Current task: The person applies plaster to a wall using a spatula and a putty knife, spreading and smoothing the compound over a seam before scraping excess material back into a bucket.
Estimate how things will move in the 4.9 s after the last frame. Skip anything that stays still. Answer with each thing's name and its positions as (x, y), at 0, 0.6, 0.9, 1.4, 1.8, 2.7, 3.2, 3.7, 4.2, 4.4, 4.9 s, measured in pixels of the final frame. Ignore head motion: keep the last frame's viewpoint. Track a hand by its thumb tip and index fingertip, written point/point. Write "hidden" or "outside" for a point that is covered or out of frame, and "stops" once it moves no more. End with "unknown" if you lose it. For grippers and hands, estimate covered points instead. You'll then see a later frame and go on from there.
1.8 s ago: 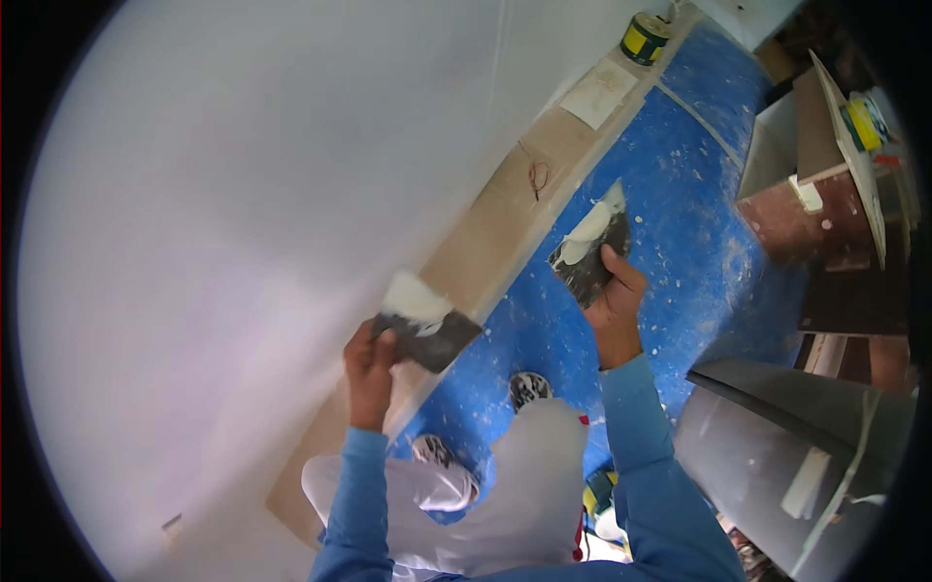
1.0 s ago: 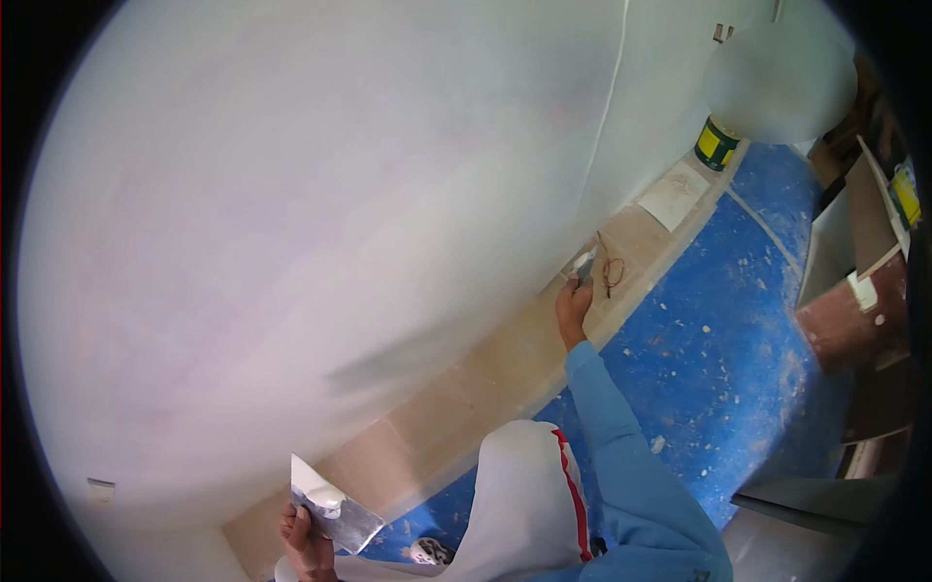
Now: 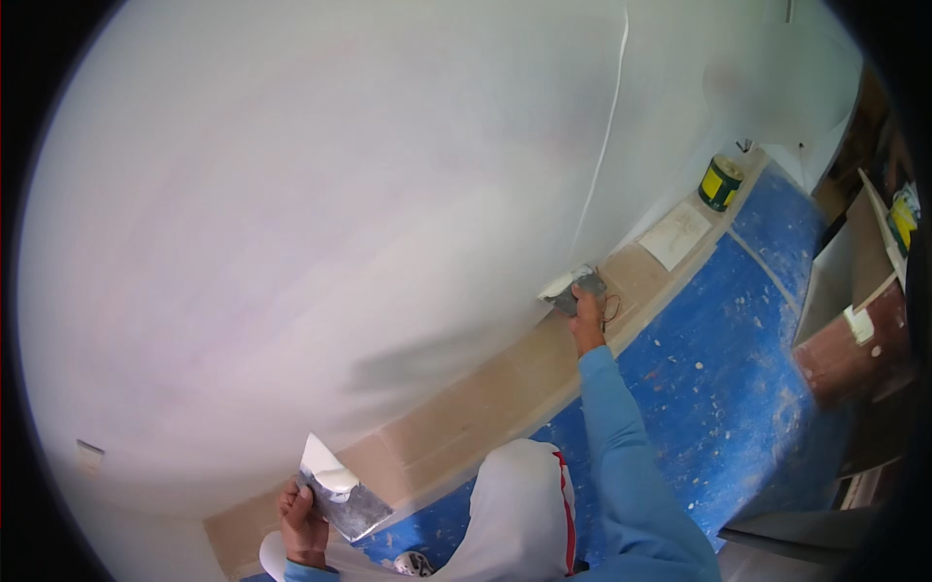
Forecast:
wide metal spatula with plaster blob: (341, 490) (355, 484) stops
metal putty knife with plaster-coated edge: (572, 290) (619, 177) (638, 126) (648, 27) (593, 11) (511, 369) (549, 320) (589, 234) (627, 148) (631, 123) (615, 44)
left hand: (308, 490)/(315, 475) (317, 473)/(331, 469) (322, 473)/(334, 473) (320, 473)/(334, 469) (316, 475)/(329, 473) (310, 482)/(319, 469) (311, 478)/(319, 468) (314, 469)/(327, 467) (313, 470)/(325, 468) (310, 470)/(322, 468) (310, 470)/(328, 463)
right hand: (574, 282)/(574, 279) (629, 161)/(626, 155) (647, 110)/(642, 106) (652, 3)/(647, 10) (584, 8)/(587, 7) (511, 368)/(512, 366) (552, 312)/(554, 306) (590, 222)/(593, 216) (627, 129)/(628, 127) (628, 101)/(629, 100) (601, 18)/(619, 24)

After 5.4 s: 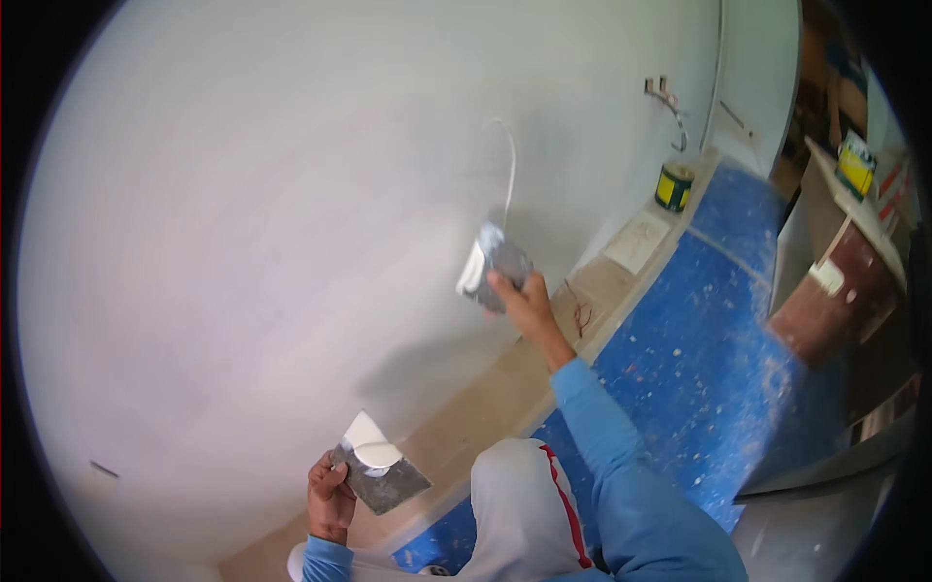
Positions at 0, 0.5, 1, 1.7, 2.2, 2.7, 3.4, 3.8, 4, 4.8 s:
wide metal spatula with plaster blob: (379, 466) (351, 467) (352, 466) (354, 468) (361, 467) (364, 465) (383, 400) (383, 415) (365, 420) (378, 421)
metal putty knife with plaster-coated edge: (492, 269) (547, 337) (513, 301) (550, 298) (578, 197) (558, 87) (393, 357) (412, 384) (366, 337) (206, 557)
left hand: (345, 462)/(349, 448) (329, 471)/(332, 456) (326, 475)/(328, 459) (328, 473)/(329, 461) (330, 472)/(335, 459) (330, 468)/(338, 456) (348, 413)/(356, 404) (348, 419)/(358, 408) (339, 422)/(348, 412) (347, 422)/(360, 414)
right hand: (496, 273)/(492, 268) (545, 339)/(541, 338) (504, 325)/(511, 314) (549, 291)/(551, 287) (578, 185)/(580, 180) (550, 70)/(556, 70) (412, 368)/(390, 348) (441, 390)/(400, 370) (371, 368)/(355, 348) (296, 550)/(280, 545)

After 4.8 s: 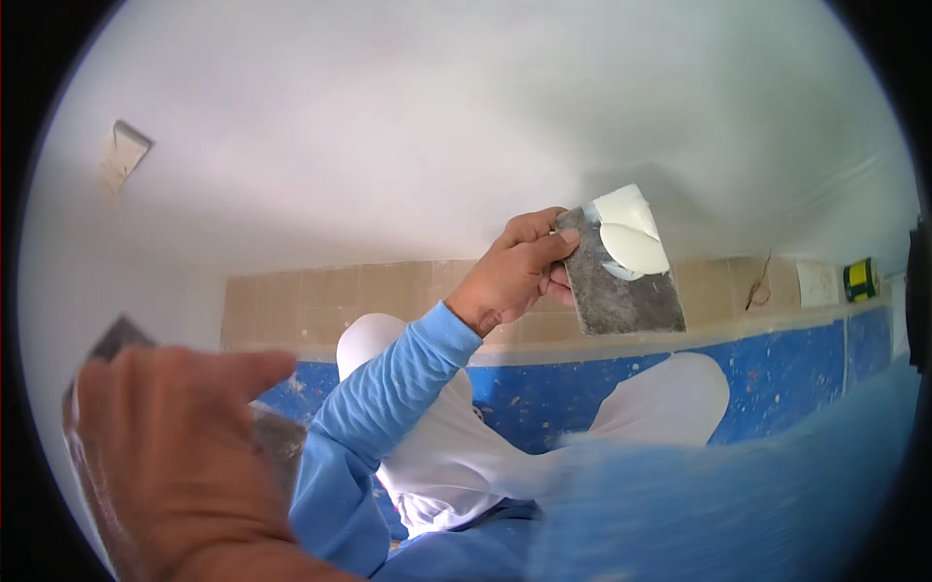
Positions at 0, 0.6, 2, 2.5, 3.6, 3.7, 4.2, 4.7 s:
wide metal spatula with plaster blob: (620, 262) (595, 191) (428, 233) (443, 228) (460, 239) (468, 237) (476, 238) (480, 234)
metal putty knife with plaster-coated edge: (167, 422) (713, 259) (670, 255) (682, 276) (782, 225) (797, 222) (856, 184) hidden
left hand: (576, 232)/(591, 232) (554, 214)/(557, 180) (399, 239)/(409, 207) (410, 231)/(418, 204) (411, 231)/(425, 206) (414, 229)/(428, 205) (420, 224)/(434, 207) (419, 218)/(439, 206)
right hand: (393, 453)/(351, 419) (734, 271)/(719, 238) (670, 260)/(681, 255) (681, 277)/(680, 274) (790, 216)/(789, 215) (803, 211)/(802, 210) (863, 172)/(861, 171) unknown

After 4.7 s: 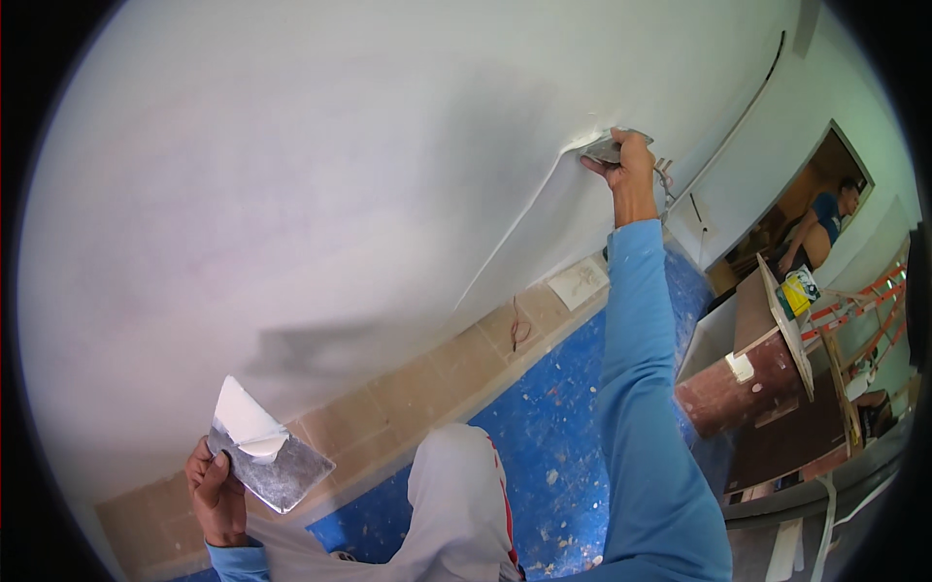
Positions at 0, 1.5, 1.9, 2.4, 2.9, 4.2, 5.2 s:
wide metal spatula with plaster blob: (265, 448) (351, 394) (311, 366) (352, 398) (261, 457) (264, 450) (285, 446)
metal putty knife with plaster-coated edge: (606, 145) (396, 386) (452, 345) (415, 367) (451, 377) (436, 356) (518, 248)
left hand: (219, 456)/(227, 437) (302, 398)/(313, 381) (272, 384)/(282, 364) (301, 434)/(327, 399) (239, 447)/(243, 439) (243, 445)/(242, 435) (262, 444)/(256, 438)
right hand: (613, 129)/(609, 130) (411, 404)/(369, 361) (448, 359)/(438, 335) (426, 380)/(411, 348) (441, 383)/(440, 379) (434, 356)/(434, 349) (513, 235)/(516, 231)

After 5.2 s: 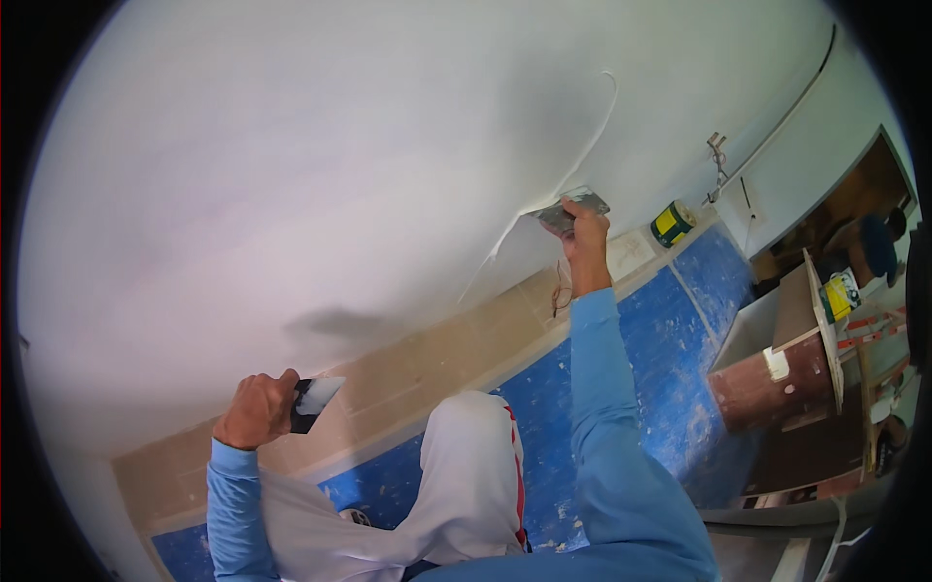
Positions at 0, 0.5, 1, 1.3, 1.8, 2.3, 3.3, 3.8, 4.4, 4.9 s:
wide metal spatula with plaster blob: (313, 402) (313, 402) (319, 378) (341, 364) (376, 291) (401, 288) (234, 418) (239, 416) (242, 413) (248, 413)
metal putty knife with plaster-coated edge: (568, 211) (610, 162) (648, 89) (651, 41) (424, 265) (503, 301) (463, 324) (439, 342) (472, 303) (523, 249)
left hand: (289, 399)/(284, 392) (287, 402)/(283, 395) (274, 379)/(274, 383) (292, 357)/(307, 354) (336, 303)/(350, 299) (355, 294)/(369, 284) (214, 416)/(213, 411) (221, 409)/(220, 403) (223, 409)/(220, 402) (228, 412)/(225, 403)
right hand: (563, 197)/(567, 194) (606, 144)/(606, 144) (646, 66)/(647, 72) (634, 17)/(641, 24) (459, 275)/(427, 242) (500, 318)/(495, 295) (454, 333)/(462, 322) (445, 338)/(444, 337) (475, 298)/(481, 290) (526, 239)/(529, 236)

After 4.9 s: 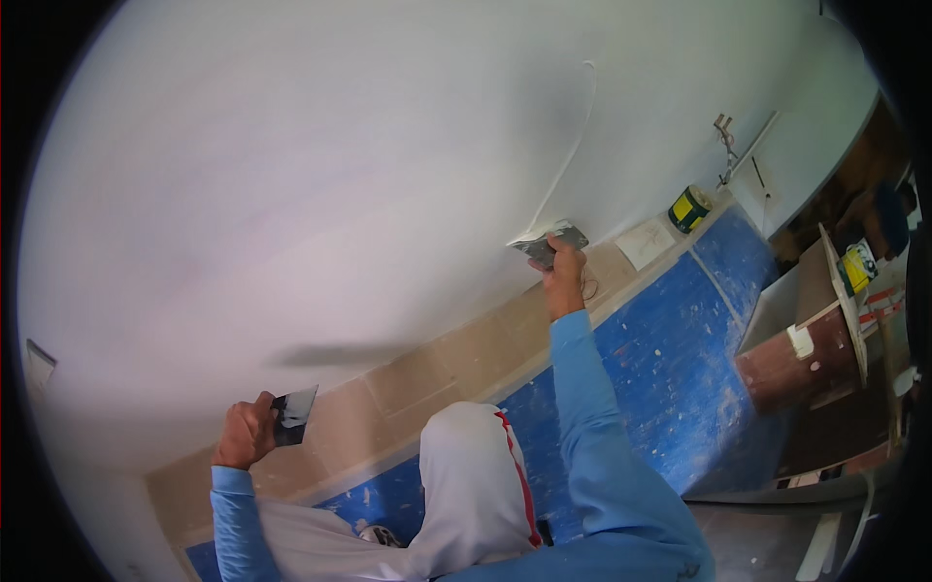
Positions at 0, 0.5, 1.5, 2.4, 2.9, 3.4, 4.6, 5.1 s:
wide metal spatula with plaster blob: (291, 416) (291, 420) (294, 415) (364, 370) (372, 353) (402, 360) (262, 457) (270, 438)
metal putty knife with plaster-coated edge: (548, 243) (588, 187) (635, 62) (432, 246) (433, 322) (437, 359) (462, 333) (455, 350)
left hand: (270, 417)/(268, 408) (270, 419)/(265, 413) (267, 418)/(264, 414) (323, 376)/(336, 360) (329, 356)/(338, 346) (365, 395)/(391, 365) (241, 445)/(237, 444) (248, 436)/(244, 432)
right hand: (550, 234)/(553, 230) (590, 172)/(590, 171) (641, 40)/(642, 49) (452, 257)/(435, 227) (449, 350)/(433, 318) (442, 366)/(433, 343) (457, 340)/(462, 332) (448, 359)/(449, 361)

